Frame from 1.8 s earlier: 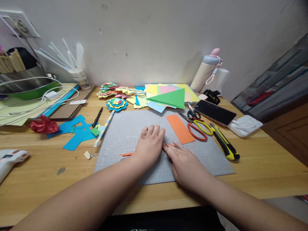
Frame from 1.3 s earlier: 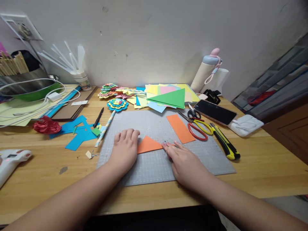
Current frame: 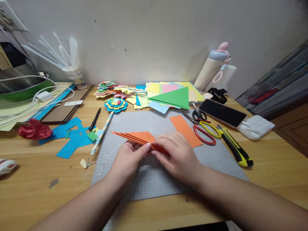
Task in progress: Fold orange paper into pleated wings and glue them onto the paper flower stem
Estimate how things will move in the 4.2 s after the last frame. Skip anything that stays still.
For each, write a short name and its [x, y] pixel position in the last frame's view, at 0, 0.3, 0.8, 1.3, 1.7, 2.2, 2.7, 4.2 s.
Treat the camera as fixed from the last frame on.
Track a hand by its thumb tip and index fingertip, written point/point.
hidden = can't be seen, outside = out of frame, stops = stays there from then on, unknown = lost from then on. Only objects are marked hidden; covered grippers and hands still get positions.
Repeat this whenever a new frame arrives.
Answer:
pleated orange paper: [143, 139] [148, 139] [150, 147] [150, 148] [150, 148] [150, 148] stops
left hand: [152, 143]/[152, 139] [160, 161]/[162, 162] [149, 153]/[148, 157] [147, 155]/[146, 158] [147, 153]/[146, 157] [145, 154]/[142, 156] [143, 156]/[140, 159] [144, 156]/[135, 155]
right hand: [155, 152]/[153, 146] [162, 143]/[160, 145] [157, 154]/[156, 155] [156, 155]/[156, 156] [155, 154]/[155, 154] [157, 153]/[158, 154] [160, 154]/[163, 155] [175, 165]/[163, 157]

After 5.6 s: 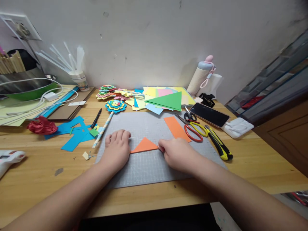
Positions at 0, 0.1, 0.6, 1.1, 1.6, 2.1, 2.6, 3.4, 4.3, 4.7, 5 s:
pleated orange paper: [145, 146] [145, 147] [147, 136] [144, 136] [146, 137] [146, 138] [146, 138] [148, 138] [147, 146] stops
left hand: [124, 142]/[131, 138] [128, 142]/[135, 139] [145, 140]/[145, 141] [147, 138]/[147, 136] [146, 141]/[148, 141] [145, 138]/[142, 145] [142, 134]/[143, 136] [141, 141]/[145, 138] [145, 152]/[145, 154] [145, 151]/[142, 155] [144, 152]/[143, 156]
right hand: [168, 151]/[164, 152] [166, 150]/[162, 152] [176, 126]/[176, 117] [147, 141]/[146, 143] [145, 146]/[145, 148] [145, 148]/[147, 153] [146, 146]/[147, 150] [150, 142]/[153, 151] [151, 151]/[152, 153] stops

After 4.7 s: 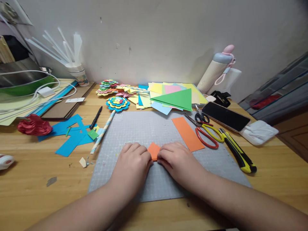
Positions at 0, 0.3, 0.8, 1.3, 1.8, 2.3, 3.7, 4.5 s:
pleated orange paper: [154, 153] [154, 153] [154, 152] [154, 153] [155, 152] [152, 152] [154, 153] [157, 143]
left hand: [151, 159]/[149, 163] [151, 160]/[149, 165] [149, 156]/[148, 161] [150, 159]/[143, 160] [151, 157]/[140, 155] [151, 154]/[140, 155] [136, 146]/[130, 148] [152, 150]/[154, 147]
right hand: [160, 159]/[160, 162] [160, 159]/[160, 163] [161, 156]/[158, 160] [163, 156]/[165, 158] [163, 154]/[169, 150] [154, 161]/[157, 165] [175, 154]/[183, 166] [189, 149]/[180, 141]

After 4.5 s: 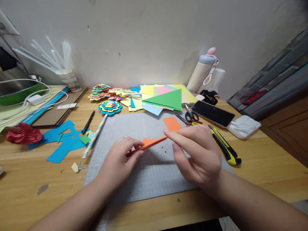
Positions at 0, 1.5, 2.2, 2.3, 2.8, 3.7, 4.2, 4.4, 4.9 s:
pleated orange paper: [147, 144] [146, 151] [145, 152] [145, 152] [146, 154] [147, 154] [146, 153] [144, 153] [147, 150]
left hand: [142, 151]/[144, 148] [145, 156]/[142, 160] [140, 155]/[140, 159] [141, 156]/[141, 160] [140, 160]/[139, 163] [142, 158]/[134, 159] [142, 159]/[130, 152] [142, 158]/[130, 152] [143, 149]/[143, 152]
right hand: [172, 146]/[163, 140] [151, 158]/[152, 159] [150, 156]/[151, 159] [151, 157]/[151, 160] [153, 159]/[154, 161] [154, 155]/[159, 157] [153, 153]/[156, 151] [152, 160]/[148, 160] [154, 164]/[150, 162]

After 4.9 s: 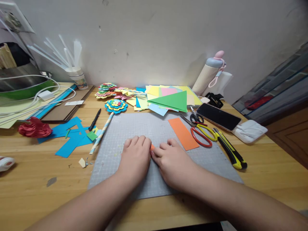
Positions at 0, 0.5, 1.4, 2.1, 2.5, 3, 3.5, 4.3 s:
pleated orange paper: [152, 149] [151, 152] [153, 148] [146, 142] [150, 150] stops
left hand: [148, 148]/[148, 151] [141, 149]/[138, 151] [147, 152]/[147, 153] [157, 164]/[157, 165] [145, 153]/[145, 154] [149, 160]/[147, 161] [146, 158]/[145, 161] [147, 156]/[145, 161]
right hand: [159, 163]/[154, 161] [172, 159]/[171, 159] [169, 148]/[167, 151] [159, 147]/[155, 147] [157, 151]/[156, 153] [155, 160]/[157, 160] [156, 158]/[156, 159] [156, 156]/[155, 160]

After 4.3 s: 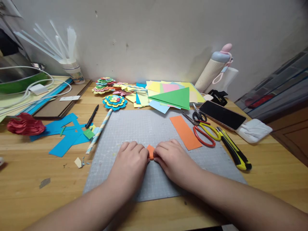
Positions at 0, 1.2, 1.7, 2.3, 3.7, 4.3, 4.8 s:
left hand: [148, 156]/[145, 161] [147, 155]/[142, 157] [148, 156]/[142, 157] [147, 155]/[140, 156] [148, 156]/[138, 157] [149, 153]/[137, 157] [149, 152]/[133, 157]
right hand: [157, 156]/[156, 160] [155, 156]/[157, 159] [157, 156]/[162, 156] [158, 156]/[165, 155] [161, 152]/[165, 156] [162, 151]/[166, 154] [161, 150]/[169, 151]

